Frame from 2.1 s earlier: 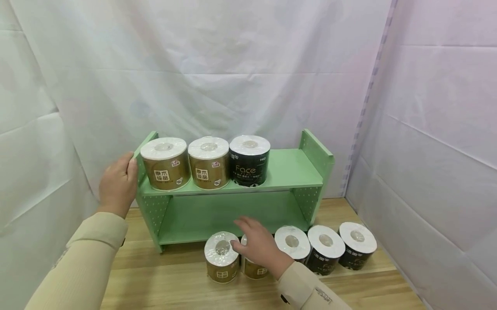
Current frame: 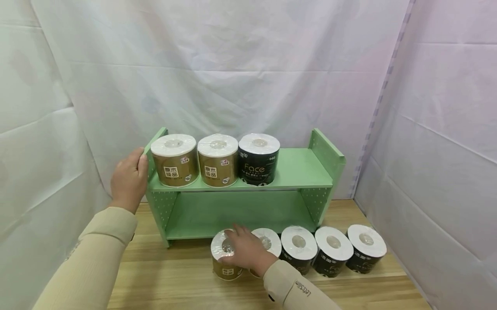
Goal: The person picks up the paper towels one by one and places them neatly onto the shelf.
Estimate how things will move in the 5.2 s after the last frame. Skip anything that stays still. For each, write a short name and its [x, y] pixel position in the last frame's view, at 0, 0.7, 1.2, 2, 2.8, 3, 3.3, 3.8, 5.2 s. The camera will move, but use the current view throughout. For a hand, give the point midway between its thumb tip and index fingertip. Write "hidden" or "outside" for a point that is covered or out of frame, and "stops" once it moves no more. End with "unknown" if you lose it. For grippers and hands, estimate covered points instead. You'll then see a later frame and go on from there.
gold-wrapped paper roll: [228, 254] [228, 254] [228, 254] [228, 255] [223, 251] [221, 249] [220, 244] [224, 240] [279, 214]
right hand: [221, 248] [219, 250] [218, 252] [217, 251] [214, 246] [213, 244] [213, 239] [218, 233] [277, 206]

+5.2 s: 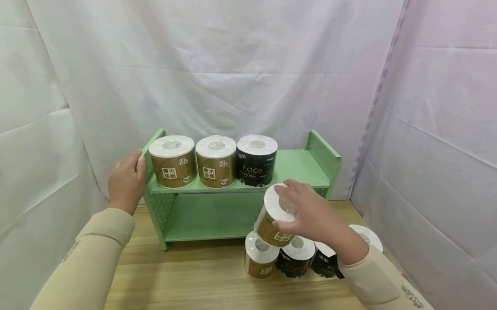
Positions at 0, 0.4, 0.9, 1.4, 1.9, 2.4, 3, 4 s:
gold-wrapped paper roll: [277, 214] [294, 203] [302, 189] [304, 174] [302, 166] [301, 162] stops
right hand: [275, 206] [293, 192] [302, 175] [301, 160] [298, 154] [296, 150] [295, 145] [294, 144]

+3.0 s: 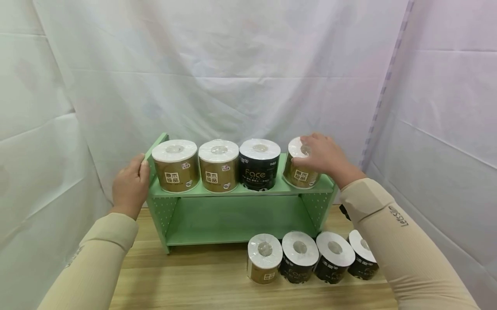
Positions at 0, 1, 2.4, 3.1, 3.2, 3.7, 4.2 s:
right hand: [298, 149] [297, 148] [297, 143] [305, 145] [307, 148] [313, 165] [312, 184]

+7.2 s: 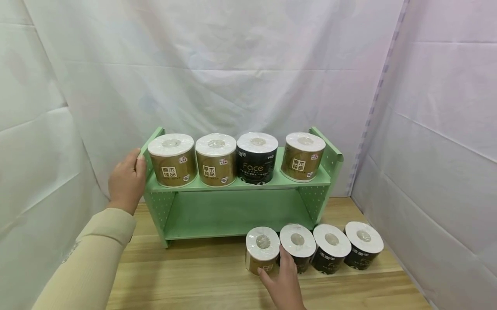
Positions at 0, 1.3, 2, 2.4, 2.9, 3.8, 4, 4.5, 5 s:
gold-wrapped paper roll: [262, 251] [262, 251] [258, 250] [257, 250] [257, 250] [254, 251] [251, 250] [241, 248] [233, 241]
right hand: [270, 260] [265, 254] [261, 252] [260, 250] [259, 251] [256, 251] [253, 250] [243, 247] [235, 239]

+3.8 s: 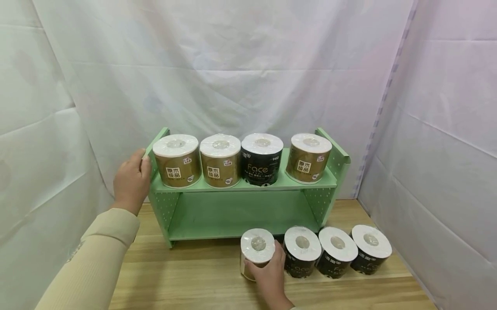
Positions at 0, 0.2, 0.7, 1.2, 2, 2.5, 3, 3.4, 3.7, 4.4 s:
gold-wrapped paper roll: [258, 254] [255, 253] [245, 250] [237, 244] [222, 233] [219, 227] [214, 221] [211, 219] [207, 217] [199, 214]
right hand: [260, 253] [257, 252] [247, 248] [239, 241] [224, 229] [220, 223] [214, 217] [211, 213] [206, 211] [199, 209]

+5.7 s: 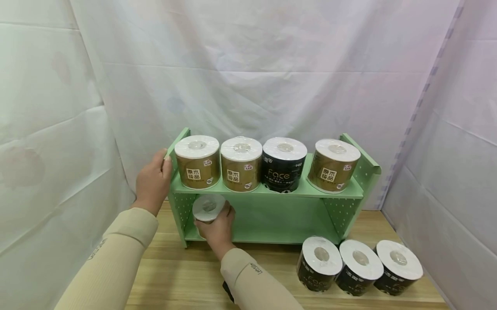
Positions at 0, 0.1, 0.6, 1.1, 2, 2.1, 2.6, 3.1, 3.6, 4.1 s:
gold-wrapped paper roll: [210, 216] [209, 216] [205, 216] [202, 216] stops
right hand: [210, 211] [209, 210] [206, 210] [202, 211] [200, 212] [200, 212] [202, 213] [203, 212] [202, 217] [206, 225]

